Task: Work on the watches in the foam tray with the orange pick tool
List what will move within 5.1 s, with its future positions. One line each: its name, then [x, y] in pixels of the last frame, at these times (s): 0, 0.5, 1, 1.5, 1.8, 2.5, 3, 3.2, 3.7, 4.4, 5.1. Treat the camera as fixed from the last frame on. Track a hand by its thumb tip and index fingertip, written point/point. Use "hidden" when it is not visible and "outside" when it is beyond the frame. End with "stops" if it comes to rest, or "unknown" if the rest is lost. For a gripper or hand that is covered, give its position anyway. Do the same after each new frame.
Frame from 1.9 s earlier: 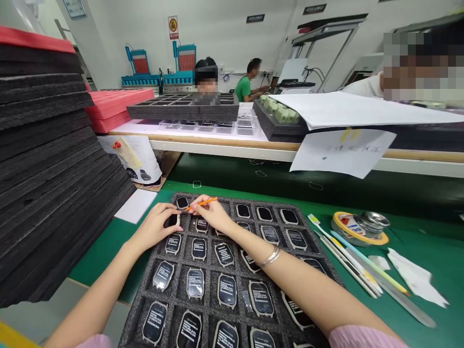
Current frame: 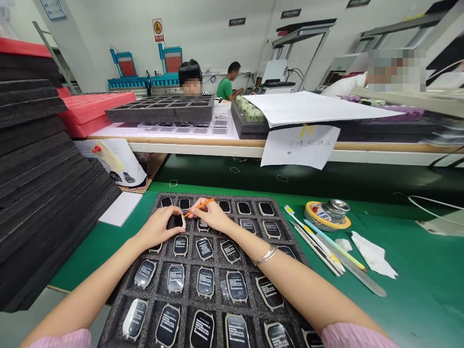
orange pick tool: [199, 207] [231, 204] [223, 210] [223, 210] [230, 207] [252, 209] [248, 212] [249, 212] [288, 207] [280, 214] [277, 215]
left hand: [185, 228]/[182, 214] [213, 235]/[212, 224] [204, 231]/[205, 221] [205, 230]/[202, 213] [214, 230]/[211, 216] [230, 235]/[228, 224] [231, 234]/[224, 216] [231, 234]/[227, 214] [264, 239]/[259, 226] [259, 237]/[255, 225] [256, 237]/[251, 217]
right hand: [187, 209]/[193, 211] [220, 203]/[221, 204] [215, 209]/[216, 212] [213, 210]/[215, 214] [220, 206]/[221, 209] [242, 206]/[243, 211] [238, 209]/[238, 215] [239, 210]/[238, 217] [277, 202]/[268, 204] [269, 210]/[267, 216] [266, 212]/[265, 220]

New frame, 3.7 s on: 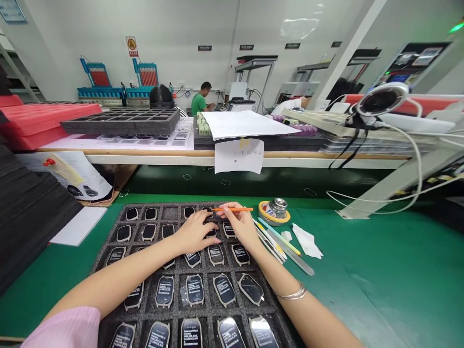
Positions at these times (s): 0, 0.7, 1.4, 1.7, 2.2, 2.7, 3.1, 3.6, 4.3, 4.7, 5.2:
orange pick tool: [233, 210] [229, 216] [227, 217] [234, 215] [253, 217] [252, 216] [248, 215] [247, 208] [262, 227] [258, 230] [255, 230]
silver smartwatch: [240, 254] [240, 254] [240, 254] [240, 254] [240, 254] [240, 254] [240, 254] [240, 254] [236, 246] [233, 248] [232, 247]
left hand: [218, 241]/[216, 230] [214, 239]/[212, 229] [213, 240]/[209, 221] [217, 240]/[213, 224] [236, 236]/[235, 227] [234, 237]/[230, 219] [233, 237]/[230, 219] [230, 229]/[226, 215] [240, 258]/[239, 246] [236, 255]/[236, 246] [235, 258]/[234, 238]
right hand: [223, 206]/[220, 208] [220, 213]/[220, 219] [218, 216]/[218, 223] [225, 211]/[224, 216] [246, 211]/[241, 214] [244, 211]/[239, 219] [240, 210]/[237, 219] [243, 202]/[239, 210] [253, 223]/[246, 228] [250, 227]/[245, 235] [244, 227]/[241, 235]

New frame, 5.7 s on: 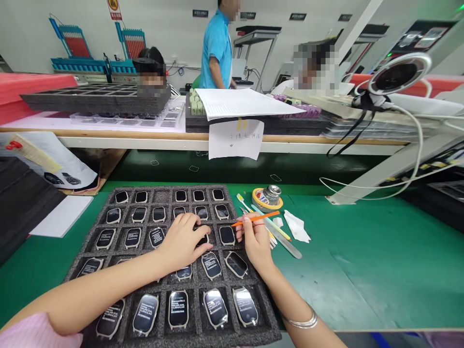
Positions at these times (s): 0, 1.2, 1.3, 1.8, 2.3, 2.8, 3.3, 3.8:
orange pick tool: [255, 219] [220, 221] [220, 221] [193, 210] [191, 217] [191, 218] [168, 211] [165, 218]
silver smartwatch: [157, 236] [157, 236] [157, 236] [157, 236] [157, 236] [153, 241] [149, 247] [150, 241]
left hand: [210, 244]/[206, 233] [195, 246]/[187, 233] [190, 244]/[184, 235] [176, 243]/[178, 239] [174, 246]/[173, 228] [174, 239]/[165, 231] [150, 249]/[152, 238] [150, 249]/[150, 233]
right hand: [245, 216]/[240, 222] [208, 221]/[209, 228] [208, 220]/[210, 227] [180, 210]/[181, 214] [179, 217]/[183, 223] [179, 220]/[183, 224] [154, 213]/[160, 218] [152, 220]/[158, 224]

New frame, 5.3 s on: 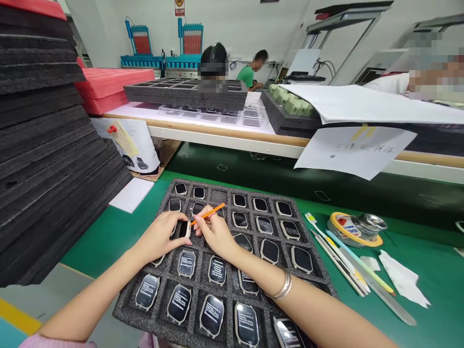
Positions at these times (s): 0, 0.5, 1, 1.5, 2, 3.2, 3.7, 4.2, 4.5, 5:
orange pick tool: [207, 214] [210, 215] [184, 213] [183, 215] [184, 230] [184, 253] [209, 237] [223, 260] [224, 271] [223, 272]
left hand: [191, 242]/[187, 221] [171, 236]/[171, 226] [165, 236]/[166, 224] [166, 235]/[162, 218] [162, 259]/[158, 246] [159, 255]/[158, 239] [172, 260]/[168, 248] [189, 265]/[193, 254] [193, 260]/[198, 252] [192, 260]/[198, 252]
right hand: [196, 216]/[198, 219] [196, 215]/[198, 218] [171, 215]/[176, 216] [170, 217]/[175, 219] [170, 234]/[172, 234] [172, 254]/[175, 257] [193, 240]/[195, 241] [208, 256]/[208, 257] [213, 268]/[213, 270] [210, 266]/[212, 270]

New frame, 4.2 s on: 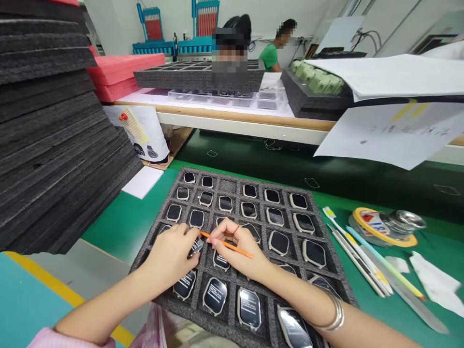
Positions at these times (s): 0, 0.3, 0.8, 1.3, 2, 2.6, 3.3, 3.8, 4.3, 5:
orange pick tool: [227, 245] [228, 254] [227, 255] [263, 239] [257, 250] [255, 249] [310, 253] [296, 259] [295, 260] [370, 273]
silver smartwatch: [221, 260] [221, 260] [221, 260] [224, 257] [215, 252] [217, 253] hidden hidden hidden [257, 260]
silver smartwatch: [287, 270] [287, 270] [287, 270] [287, 270] [287, 270] [287, 270] [287, 270] hidden hidden [298, 279]
left hand: [194, 248]/[198, 238] [197, 243]/[203, 236] [197, 243]/[203, 236] [231, 280]/[231, 259] [219, 264]/[222, 255] [221, 268]/[223, 239] [268, 291]/[262, 266] [251, 275]/[258, 265] [254, 279]/[256, 259] [306, 302]/[302, 281]
right hand: [213, 240]/[213, 241] [216, 251]/[216, 253] [214, 250]/[215, 253] [245, 233]/[241, 229] [240, 247]/[238, 247] [239, 249]/[239, 253] [285, 245]/[282, 245] [277, 254]/[275, 261] [274, 255]/[270, 264] [346, 262]/[334, 266]

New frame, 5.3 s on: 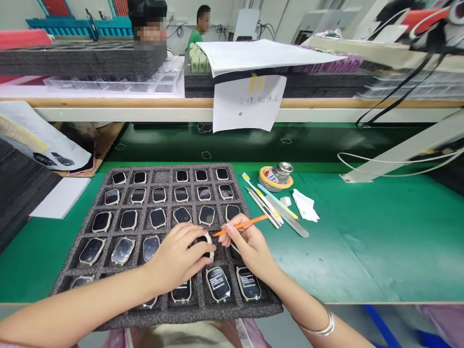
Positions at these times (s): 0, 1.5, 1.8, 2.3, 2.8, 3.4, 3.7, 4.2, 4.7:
orange pick tool: [240, 226] [284, 233] [278, 234] [274, 235] [263, 244] [278, 221] [268, 234] [272, 243] [274, 247]
gray foam tray: [170, 224] [170, 224] [170, 224] [170, 224] [167, 217] [166, 208] stops
silver smartwatch: [205, 246] hidden hidden hidden [205, 231] stops
silver smartwatch: hidden [241, 253] [241, 246] [244, 248] [227, 221] stops
silver smartwatch: [248, 283] [248, 283] [248, 283] [248, 283] [248, 283] [234, 255] [231, 253] [236, 257] [236, 256]
silver smartwatch: [218, 283] [218, 283] [218, 283] [218, 283] [218, 283] hidden hidden hidden [204, 255]
left hand: [208, 258]/[212, 249] [242, 258]/[250, 248] [241, 257]/[241, 235] [245, 272]/[246, 234] [207, 308]/[223, 262] [249, 284]/[243, 254] [236, 266]/[238, 255] [237, 265]/[238, 249] [212, 267]/[211, 251]
right hand: [226, 224]/[226, 232] [269, 226]/[261, 235] [264, 228]/[257, 239] [260, 228]/[255, 239] [246, 231]/[237, 226] [253, 211]/[241, 209] [255, 231]/[248, 236] [257, 239]/[250, 246] [252, 241]/[245, 246]

